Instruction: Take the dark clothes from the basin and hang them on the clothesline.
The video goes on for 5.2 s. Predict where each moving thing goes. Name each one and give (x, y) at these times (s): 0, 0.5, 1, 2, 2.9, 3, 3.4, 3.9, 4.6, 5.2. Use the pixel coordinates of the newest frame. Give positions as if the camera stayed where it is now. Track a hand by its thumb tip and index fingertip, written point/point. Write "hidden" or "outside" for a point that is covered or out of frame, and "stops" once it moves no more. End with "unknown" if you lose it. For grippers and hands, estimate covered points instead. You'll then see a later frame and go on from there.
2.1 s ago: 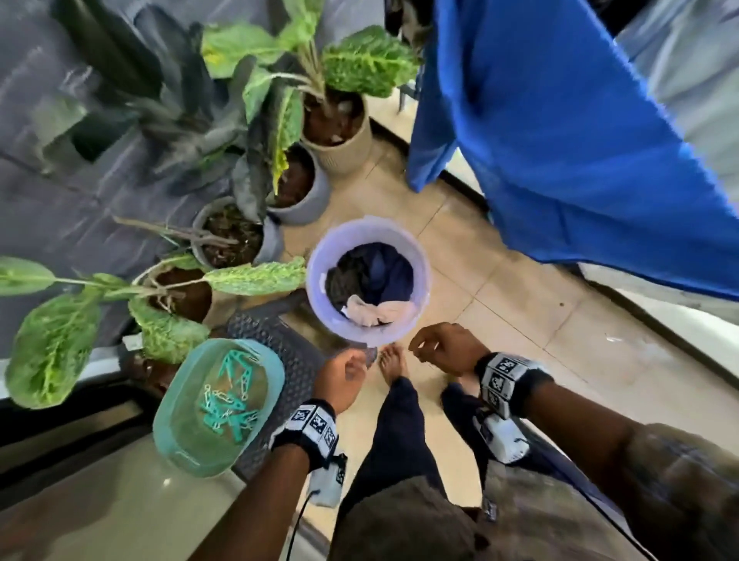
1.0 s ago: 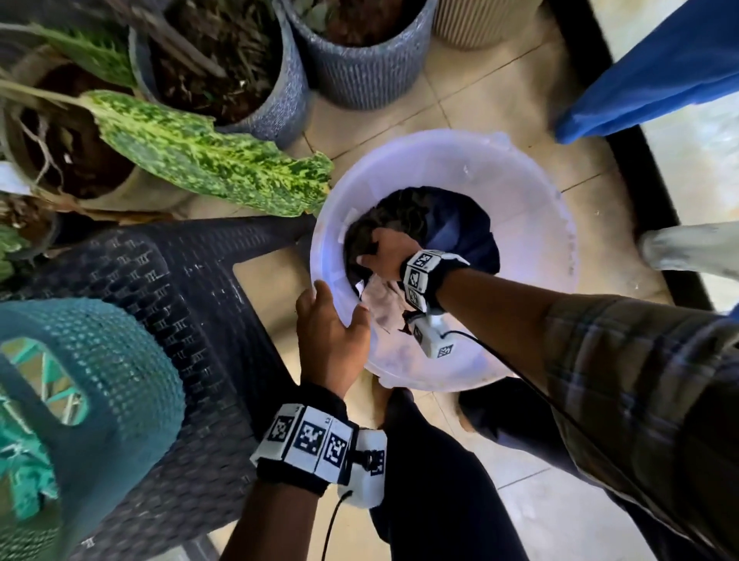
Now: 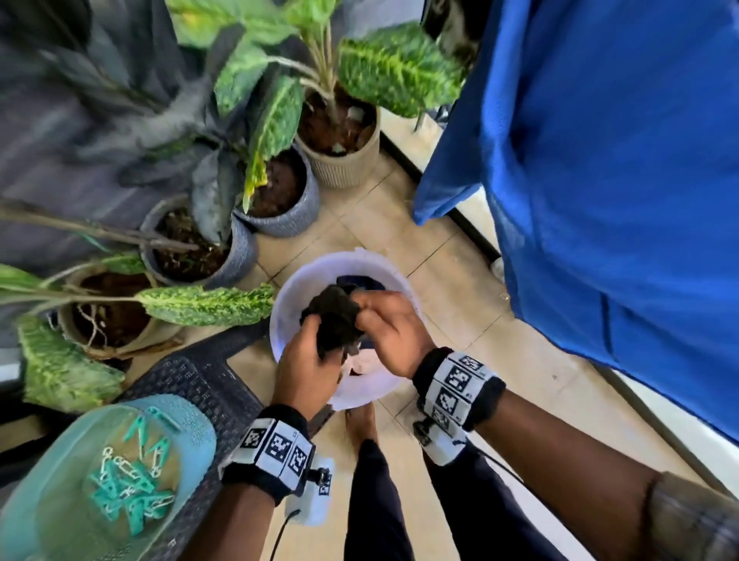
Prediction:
dark brown striped garment: (335, 317) (355, 372) (314, 437) (271, 470) (361, 477) (342, 502) (331, 449) outside outside outside
left hand: (334, 345)/(334, 324) (334, 323)/(332, 326) (310, 371)/(279, 332) (170, 271)/(138, 239) (251, 372)/(250, 355) (217, 393)/(186, 373) (186, 396)/(171, 382) (70, 489)/(118, 432) outside outside
right hand: (359, 312)/(353, 326) (368, 392)/(380, 344) (404, 349)/(411, 390) (354, 413)/(361, 451) (478, 378)/(602, 382) (518, 440)/(580, 368) (541, 367)/(520, 357) outside outside outside

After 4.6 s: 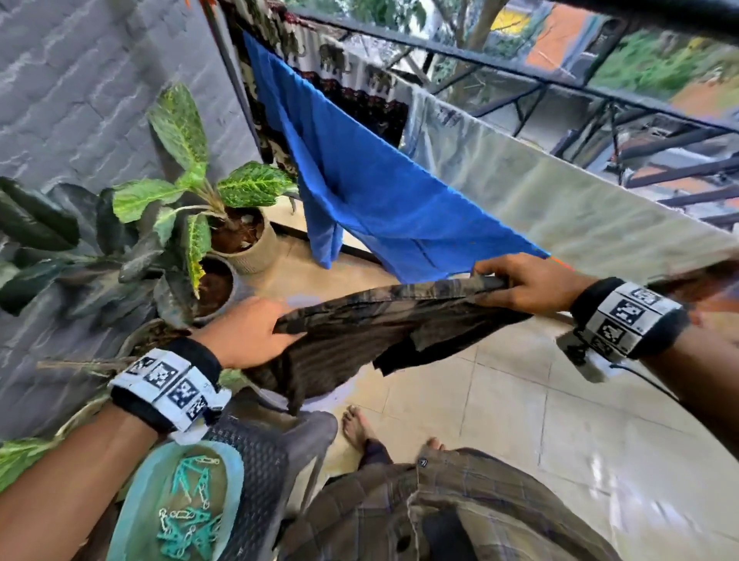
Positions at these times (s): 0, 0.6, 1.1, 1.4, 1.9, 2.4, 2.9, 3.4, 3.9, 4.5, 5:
dark brown striped garment: (375, 330) (539, 389) (693, 475) outside outside (694, 323) (650, 317) (641, 328) (705, 336) outside outside
left hand: (307, 331)/(296, 335) (446, 392)/(459, 362) (626, 448)/(593, 422) (676, 465)/(690, 442) outside (608, 322)/(629, 311) (623, 302)/(632, 283) (641, 284)/(627, 275) (617, 220)/(619, 238) (651, 239)/(686, 251) (657, 261)/(700, 276)
right hand: (471, 303)/(490, 297) (650, 399)/(671, 409) outside outside unknown

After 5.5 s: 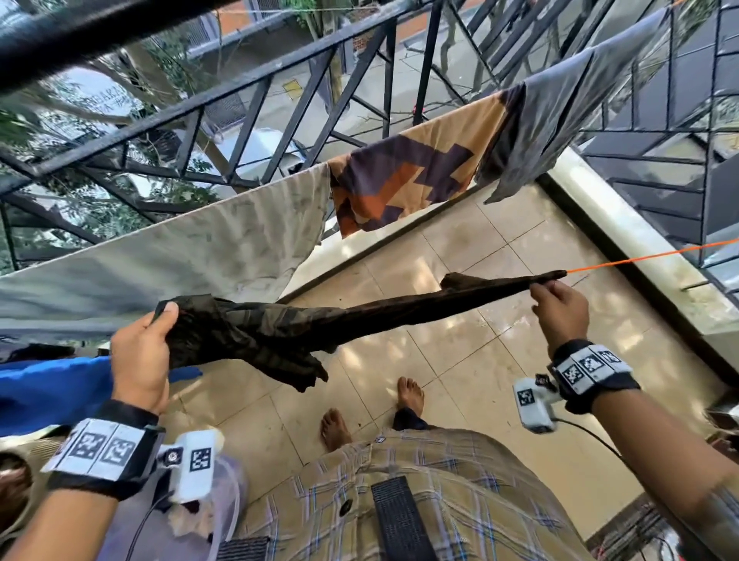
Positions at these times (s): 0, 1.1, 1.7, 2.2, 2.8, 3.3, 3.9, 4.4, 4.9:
dark brown striped garment: (341, 327) (403, 331) (404, 323) (397, 326) (399, 329) (377, 320) (393, 327) (384, 328) (380, 331)
left hand: (170, 302)/(188, 309) (230, 339)/(232, 326) (229, 324)/(233, 325) (246, 386)/(246, 385) (235, 348)/(251, 337) (171, 365)/(177, 363) (238, 349)/(247, 330) (189, 332)/(188, 338) (187, 343)/(182, 354)
right hand: (534, 284)/(531, 292) (639, 265)/(648, 251) (597, 283)/(584, 274) (603, 282)/(591, 276) (592, 282)/(584, 279) (584, 280)/(577, 276) (598, 287)/(579, 286) (625, 275)/(592, 271) (622, 261)/(600, 256)

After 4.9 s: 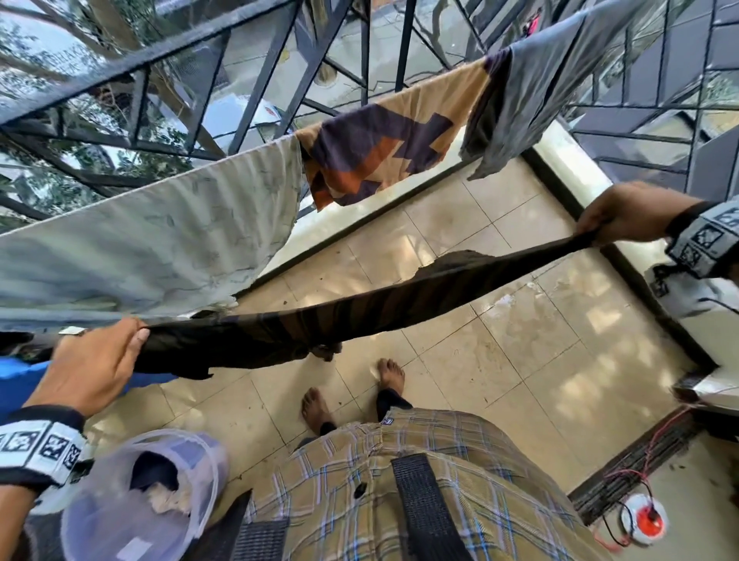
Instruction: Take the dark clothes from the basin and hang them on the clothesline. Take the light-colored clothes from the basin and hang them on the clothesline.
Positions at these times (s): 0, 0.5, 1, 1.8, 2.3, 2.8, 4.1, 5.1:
dark brown striped garment: (346, 317) (337, 325) (311, 314) (312, 321) (330, 308) (353, 311) (352, 317) (275, 285)
left hand: (137, 330)/(134, 342) (137, 339)/(125, 354) (89, 337)/(95, 337) (111, 357)/(112, 338) (196, 331)/(206, 321) (361, 294)/(365, 291) (350, 308)/(350, 304) outside
right hand: (600, 245)/(578, 239) (539, 281)/(516, 271) (412, 286)/(408, 278) (386, 305)/(381, 293) (511, 299)/(515, 301) (551, 261)/(545, 278) (542, 272)/(549, 278) outside

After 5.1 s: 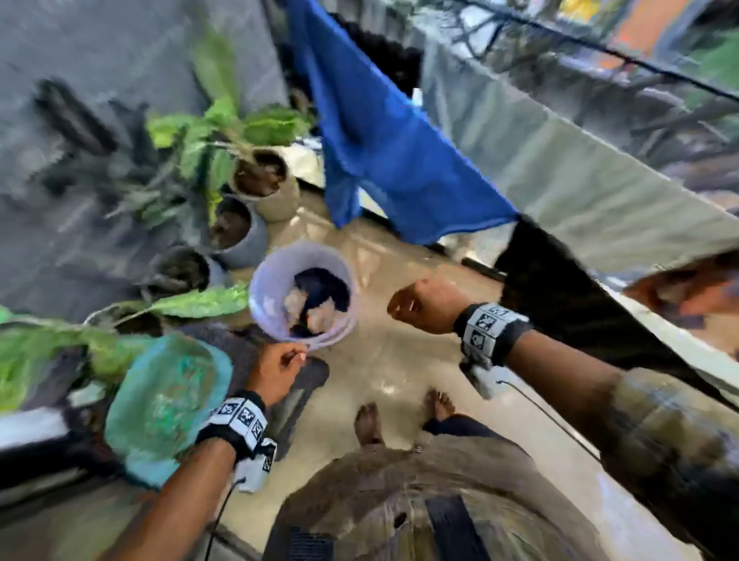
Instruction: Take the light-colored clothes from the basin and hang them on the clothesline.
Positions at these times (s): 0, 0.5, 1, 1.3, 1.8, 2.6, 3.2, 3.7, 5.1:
pale pink garment: (318, 313) (318, 313) (318, 313) (318, 313) (314, 318) (311, 272) (263, 221) (275, 233) (267, 234)
left hand: (297, 362)/(307, 359) (288, 383)/(290, 385) (308, 336)/(310, 332) (310, 339)/(308, 332) (319, 340)/(318, 332) (296, 282)/(301, 277) (223, 195)/(226, 183) (295, 298)/(277, 260) (213, 158)/(236, 174)
right hand: (393, 313)/(389, 313) (332, 332)/(334, 338) (325, 298)/(326, 302) (325, 321)/(319, 313) (322, 327)/(327, 329) (314, 250)/(311, 258) (291, 266)/(292, 267) (280, 185)/(287, 199) (317, 273)/(319, 269)

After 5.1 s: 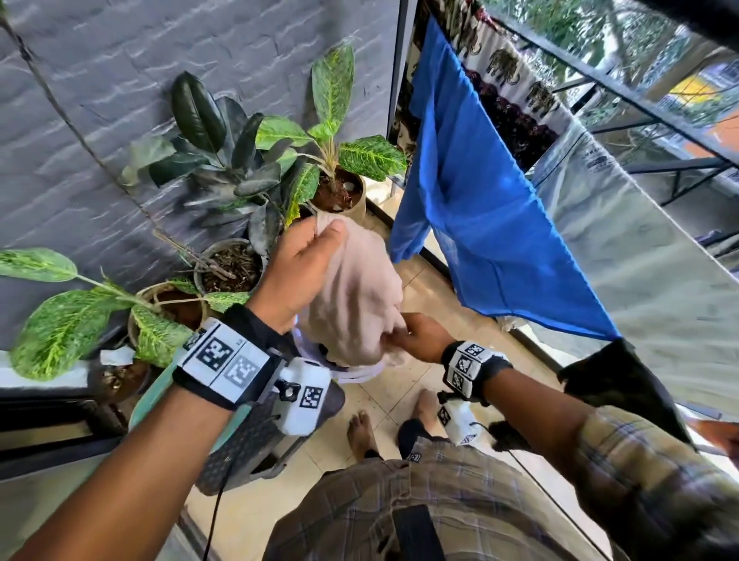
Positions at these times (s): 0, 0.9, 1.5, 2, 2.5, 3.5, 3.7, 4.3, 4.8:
pale pink garment: (352, 291) (394, 296) (354, 328) (366, 325) (380, 346) (398, 319) (402, 310) (388, 287) (410, 304)
left hand: (336, 222)/(349, 236) (392, 330)/(381, 319) (347, 279)/(362, 280) (345, 294)/(333, 298) (369, 322)/(378, 314) (364, 291)/(378, 280) (380, 258)/(386, 263) (366, 240)/(368, 250) (363, 314)/(336, 319)
right hand: (384, 336)/(384, 328) (384, 221)/(412, 246) (397, 362)/(384, 315) (419, 309)/(396, 298) (372, 305)/(361, 284) (377, 280)/(382, 281) (397, 284)/(406, 278) (419, 279)/(419, 287) (443, 249)/(435, 249)

